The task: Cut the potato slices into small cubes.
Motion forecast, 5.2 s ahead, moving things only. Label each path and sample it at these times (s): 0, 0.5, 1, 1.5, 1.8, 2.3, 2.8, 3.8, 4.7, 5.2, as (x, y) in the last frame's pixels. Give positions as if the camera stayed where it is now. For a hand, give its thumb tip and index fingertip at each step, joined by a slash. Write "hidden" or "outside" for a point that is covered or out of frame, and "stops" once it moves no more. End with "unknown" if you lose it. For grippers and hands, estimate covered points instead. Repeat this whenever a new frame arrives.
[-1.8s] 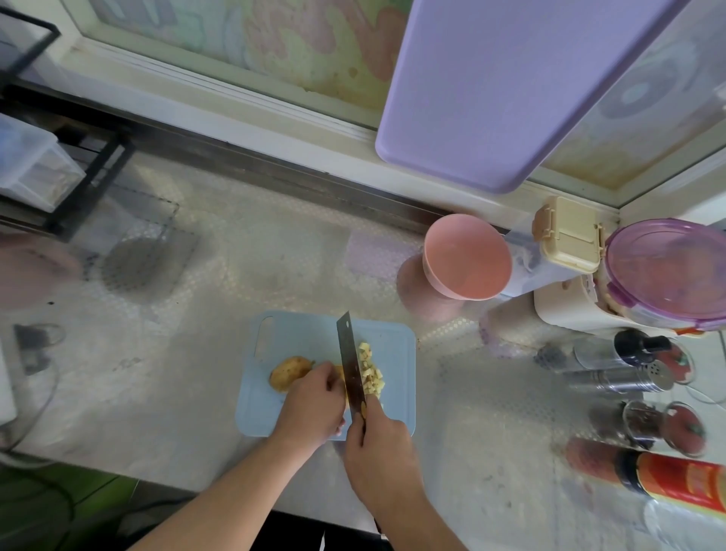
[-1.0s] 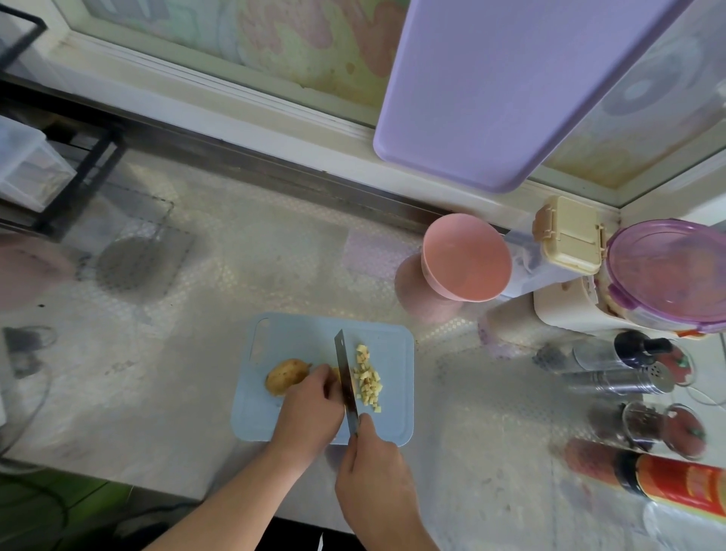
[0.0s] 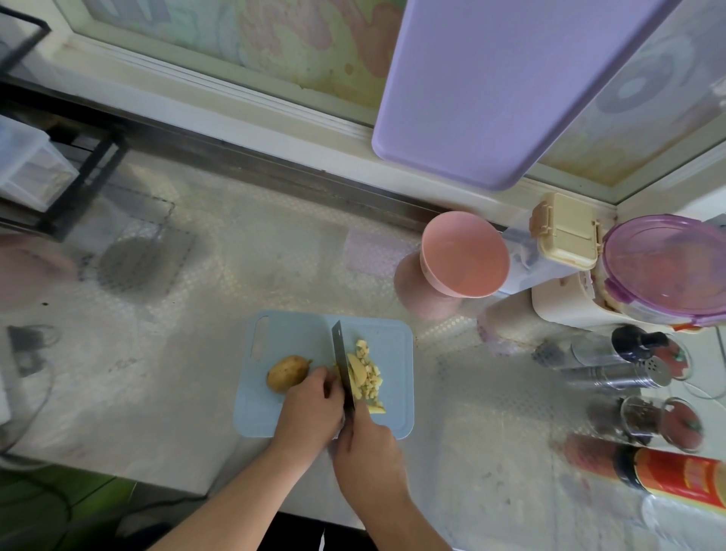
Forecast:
kitchen cleaver with black handle: (344, 373) (395, 375) (397, 376) (395, 375) (401, 376) (407, 373) (406, 369) (365, 381) (389, 377) (390, 378)
bunch of cut potato pieces: (354, 376) (350, 373) (354, 373) (353, 377) (352, 377) (339, 371) (342, 374) (335, 376) (341, 371) (348, 375)
left hand: (337, 379)/(338, 394) (350, 369)/(334, 369) (353, 376)/(351, 355) (352, 382)/(349, 359) (354, 378)/(338, 346) (368, 402)/(365, 386) (348, 391)/(344, 394) (335, 383)/(320, 368) (362, 378)/(328, 357) (354, 378)/(333, 359)
right hand: (347, 423)/(345, 408) (394, 424)/(394, 439) (396, 423)/(396, 443) (397, 422)/(395, 440) (400, 422)/(399, 441) (408, 421)/(409, 441) (408, 417)/(410, 438) (379, 428)/(381, 441) (397, 424)/(405, 447) (398, 427)/(405, 450)

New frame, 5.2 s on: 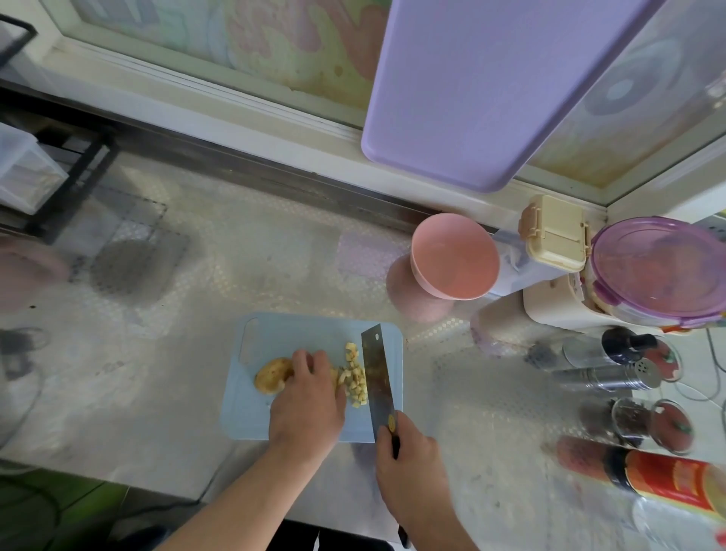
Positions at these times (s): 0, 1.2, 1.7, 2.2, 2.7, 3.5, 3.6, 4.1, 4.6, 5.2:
kitchen cleaver with black handle: (378, 381) (365, 380) (356, 381) (346, 377) (340, 365) (334, 368) (333, 368) (338, 370) (330, 370) (342, 366)
left hand: (343, 381)/(322, 362) (346, 388)/(329, 366) (343, 394)/(331, 363) (327, 400)/(323, 382) (328, 405)/(323, 384) (328, 408)/(322, 389) (329, 405)/(321, 388) (329, 408)/(318, 383) (327, 407)/(319, 389) (330, 405)/(321, 379)
right hand: (385, 430)/(392, 452) (374, 431)/(384, 451) (367, 427)/(373, 447) (362, 420)/(367, 435) (352, 406)/(349, 401) (347, 414)/(342, 399) (344, 412)/(340, 400) (350, 412)/(347, 408) (341, 414)/(338, 401) (351, 409)/(347, 408)

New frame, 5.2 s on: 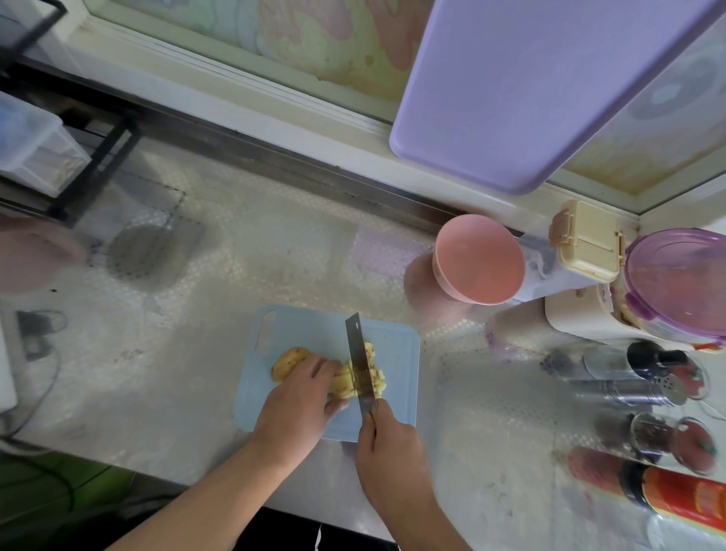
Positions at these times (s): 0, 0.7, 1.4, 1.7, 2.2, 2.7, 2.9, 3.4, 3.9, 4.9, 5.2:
kitchen cleaver with black handle: (361, 367) (347, 364) (351, 372) (347, 370) (350, 359) (345, 373) (341, 370) (348, 368) (342, 373) (339, 371) (335, 367)
left hand: (346, 405)/(338, 377) (341, 400)/(335, 388) (339, 402)/(334, 386) (338, 403)/(332, 389) (336, 402)/(331, 385) (334, 397)/(331, 390) (329, 398)/(328, 394) (329, 394)/(328, 387) (332, 387)/(330, 391) (325, 394)/(325, 393) (324, 393)/(325, 395)
right hand: (369, 411)/(365, 410) (355, 415)/(352, 407) (355, 419)/(355, 423) (354, 418)/(350, 416) (353, 409)/(351, 413) (349, 421)/(349, 428) (347, 423)/(345, 419) (350, 416)/(349, 420) (344, 423)/(345, 431) (342, 418)/(342, 430) (340, 417)/(337, 425)

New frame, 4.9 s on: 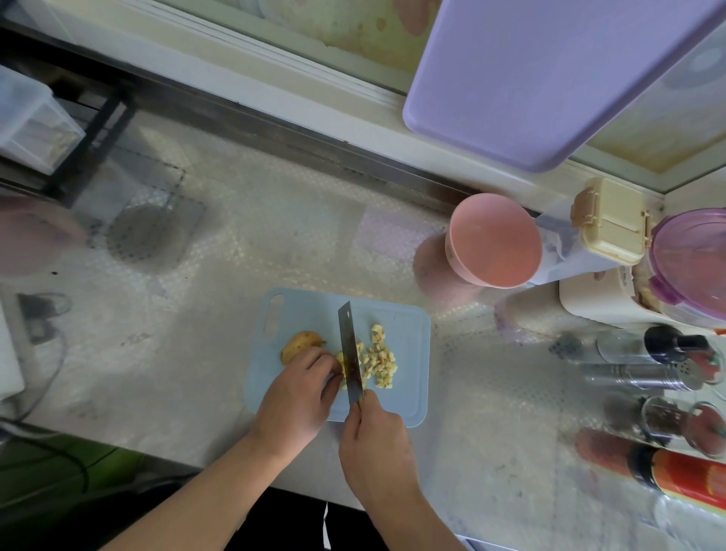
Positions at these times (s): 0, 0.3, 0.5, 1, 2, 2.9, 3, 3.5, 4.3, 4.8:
kitchen cleaver with black handle: (351, 356) (347, 352) (346, 348) (350, 352) (343, 353) (347, 356) (345, 356) (360, 348) (397, 395) (405, 394)
bunch of cut potato pieces: (341, 366) (341, 363) (340, 361) (339, 361) (337, 363) (339, 363) (337, 364) (355, 361) (384, 366) (401, 371)
left hand: (336, 378)/(336, 377) (335, 378)/(336, 379) (335, 379)/(335, 378) (333, 378)/(333, 375) (337, 369)/(336, 355) (334, 376)/(331, 369) (334, 374)/(331, 366) (349, 362)/(351, 361) (369, 358)/(378, 365) (402, 396)/(383, 383)
right hand: (355, 403)/(354, 415) (352, 402)/(348, 410) (349, 396)/(347, 398) (353, 400)/(349, 411) (347, 403)/(345, 406) (354, 403)/(352, 418) (352, 402)/(350, 415) (366, 399)/(367, 411) (404, 413)/(420, 416) (412, 418)/(426, 410)

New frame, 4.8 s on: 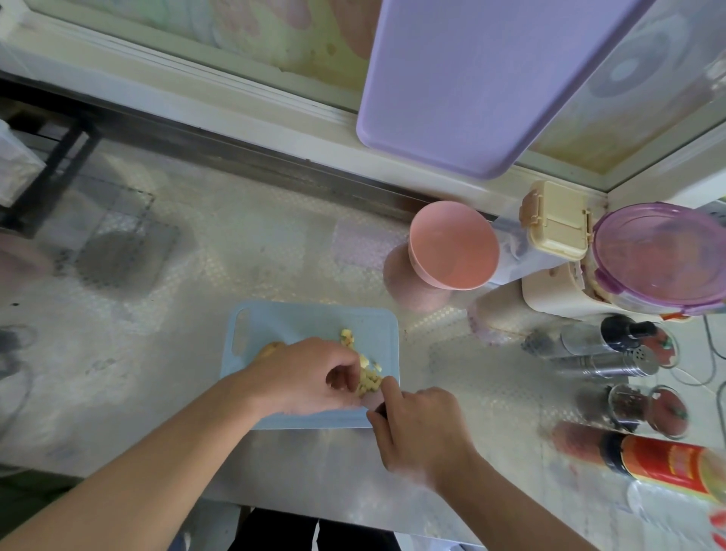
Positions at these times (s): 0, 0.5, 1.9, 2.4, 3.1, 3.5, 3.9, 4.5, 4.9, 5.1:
kitchen cleaver with black handle: (371, 399) (376, 395) (365, 389) (360, 388) (360, 387) (349, 375) (341, 375) (340, 368) (316, 365) (318, 365)
unpeeled potato chunk: (270, 353) (270, 353) (270, 353) (270, 353) (270, 353) (270, 353) (271, 358) (276, 358) (289, 372) (297, 374)
bunch of cut potato pieces: (365, 376) (373, 367) (372, 361) (367, 362) (367, 362) (361, 363) (362, 363) (363, 362) (351, 362) (351, 362)
left hand: (366, 401)/(349, 390) (378, 369)/(361, 372) (374, 335)/(356, 365) (356, 314)/(360, 336) (357, 320)/(368, 335) (267, 303)/(276, 299) (279, 374)/(275, 346) (289, 368)/(274, 348) (307, 371)/(280, 363) (297, 372)/(291, 367)
right hand: (380, 422)/(389, 412) (386, 419)/(402, 418) (388, 419)/(406, 419) (390, 419)/(408, 421) (390, 420)/(407, 424) (375, 417)/(390, 436) (360, 417)/(372, 437) (357, 408)/(365, 431) (328, 408)/(340, 432) (330, 407)/(338, 429)

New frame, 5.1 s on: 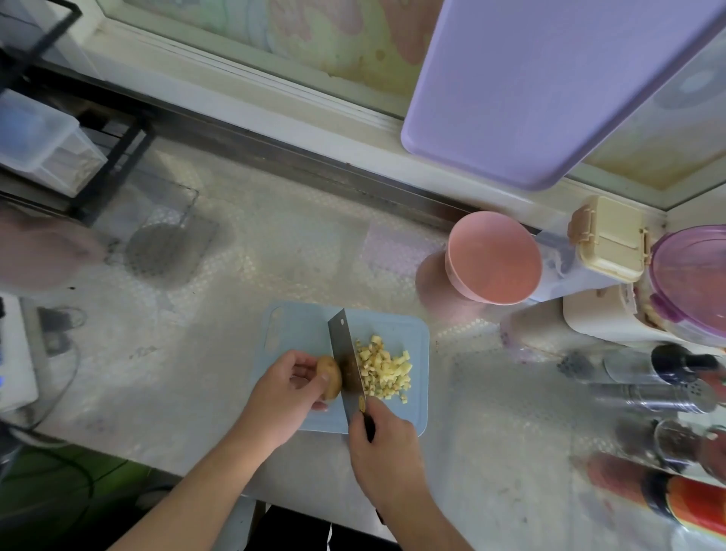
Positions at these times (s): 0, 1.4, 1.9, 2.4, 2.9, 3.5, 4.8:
kitchen cleaver with black handle: (348, 370) (345, 360) (349, 362) (350, 367) (344, 349) (348, 346) (336, 340)
right hand: (358, 414)/(366, 437) (353, 412)/(355, 439) (357, 413)/(361, 445) (358, 419)/(359, 447) (350, 397)/(349, 414) (358, 397)/(355, 416) (342, 387)/(342, 401)

